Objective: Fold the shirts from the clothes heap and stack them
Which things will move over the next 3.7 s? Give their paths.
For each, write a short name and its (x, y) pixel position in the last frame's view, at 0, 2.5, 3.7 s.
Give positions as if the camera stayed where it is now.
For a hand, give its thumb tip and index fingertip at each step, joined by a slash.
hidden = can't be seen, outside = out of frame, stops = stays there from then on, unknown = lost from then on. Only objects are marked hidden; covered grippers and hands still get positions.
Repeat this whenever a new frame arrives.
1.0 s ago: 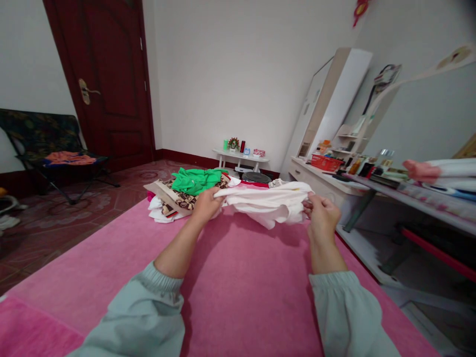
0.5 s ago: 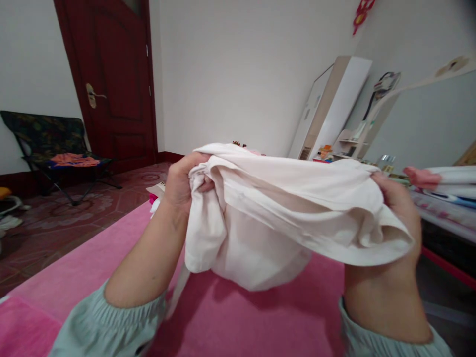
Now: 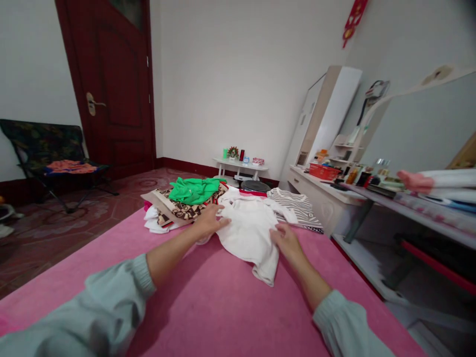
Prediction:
white T-shirt: (251, 228) (270, 255) (250, 255)
left hand: (229, 219)/(225, 207) (237, 228)/(235, 219) (220, 211)/(226, 210)
right hand: (271, 235)/(271, 232) (314, 216)/(311, 215) (263, 218)/(261, 216)

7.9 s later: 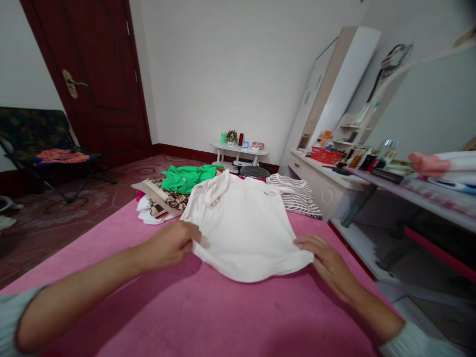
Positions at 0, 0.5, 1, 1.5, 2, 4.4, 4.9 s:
white T-shirt: (244, 228) (240, 266) (251, 258) (258, 261) (256, 251) hidden (254, 261)
left hand: (185, 244)/(196, 251) (140, 320)/(153, 330) (257, 235)/(257, 223) (257, 237)/(259, 224) (257, 236)/(256, 222) unknown

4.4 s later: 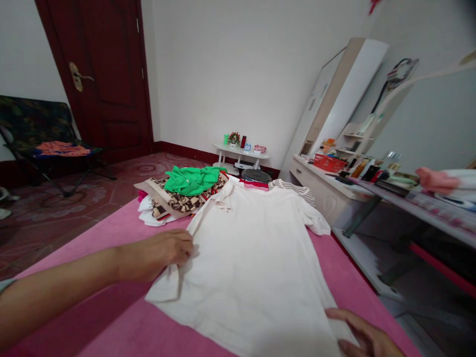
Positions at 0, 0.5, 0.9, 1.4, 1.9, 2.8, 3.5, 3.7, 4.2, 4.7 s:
white T-shirt: hidden (256, 270) (251, 253) (251, 253) (247, 249) (240, 253) (239, 249) (232, 249) (231, 244) (241, 248)

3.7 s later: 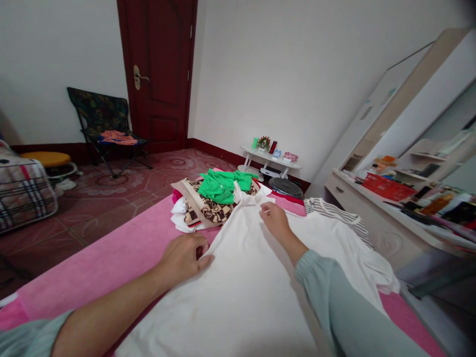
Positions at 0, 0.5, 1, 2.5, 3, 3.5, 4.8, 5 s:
white T-shirt: (264, 280) (264, 274) (274, 281) (304, 288) (298, 284) (304, 285) (306, 285) (308, 285)
left hand: (210, 255)/(202, 257) (211, 265)/(206, 264) (213, 270)/(213, 269) outside unknown
right hand: (262, 212)/(260, 208) (260, 198)/(259, 198) (265, 225)/(272, 221) (305, 199)/(305, 198) (304, 221)/(310, 217) (328, 233)/(335, 226) (310, 226)/(317, 227) (315, 228)/(317, 226)

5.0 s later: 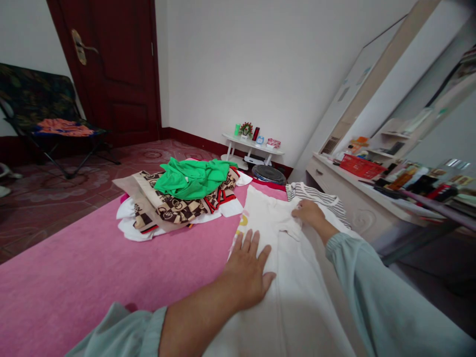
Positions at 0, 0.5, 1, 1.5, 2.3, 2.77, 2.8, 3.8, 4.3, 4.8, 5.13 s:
white T-shirt: (290, 273) (295, 277) (293, 271) (294, 273) (293, 273) (286, 272) (286, 272) (286, 272) (286, 272) (286, 272) (306, 333)
left hand: (277, 274)/(270, 247) (276, 274)/(273, 250) (287, 322)/(291, 315) (293, 315)/(303, 316) (288, 322)/(298, 328) (269, 266)/(258, 238) (270, 267)/(259, 238) (269, 268)/(259, 239) (265, 268)/(260, 242) outside/(232, 306) outside
right hand: (296, 214)/(297, 212) (295, 213)/(311, 211) (303, 226)/(297, 217) (305, 222)/(307, 216) (302, 225)/(307, 216) (263, 216)/(261, 202) (263, 216)/(260, 203) (261, 213)/(263, 203) (280, 284)/(268, 262) unknown

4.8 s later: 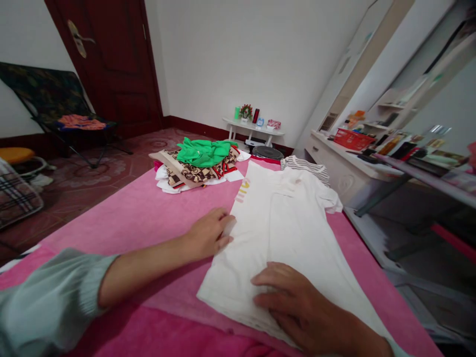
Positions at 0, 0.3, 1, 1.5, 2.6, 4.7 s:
white T-shirt: (284, 243) (285, 241) (283, 232) (281, 221) (279, 213) (270, 212)
left hand: (233, 238)/(236, 220) (223, 282)/(231, 254) (273, 220)/(274, 209) (273, 205)/(271, 194) (273, 204)/(270, 193) (262, 189)/(262, 180)
right hand: (283, 308)/(260, 304) (285, 313)/(270, 315) (270, 318)/(277, 325) (303, 179)/(300, 179) (289, 194)/(288, 194) (276, 163)/(278, 160)

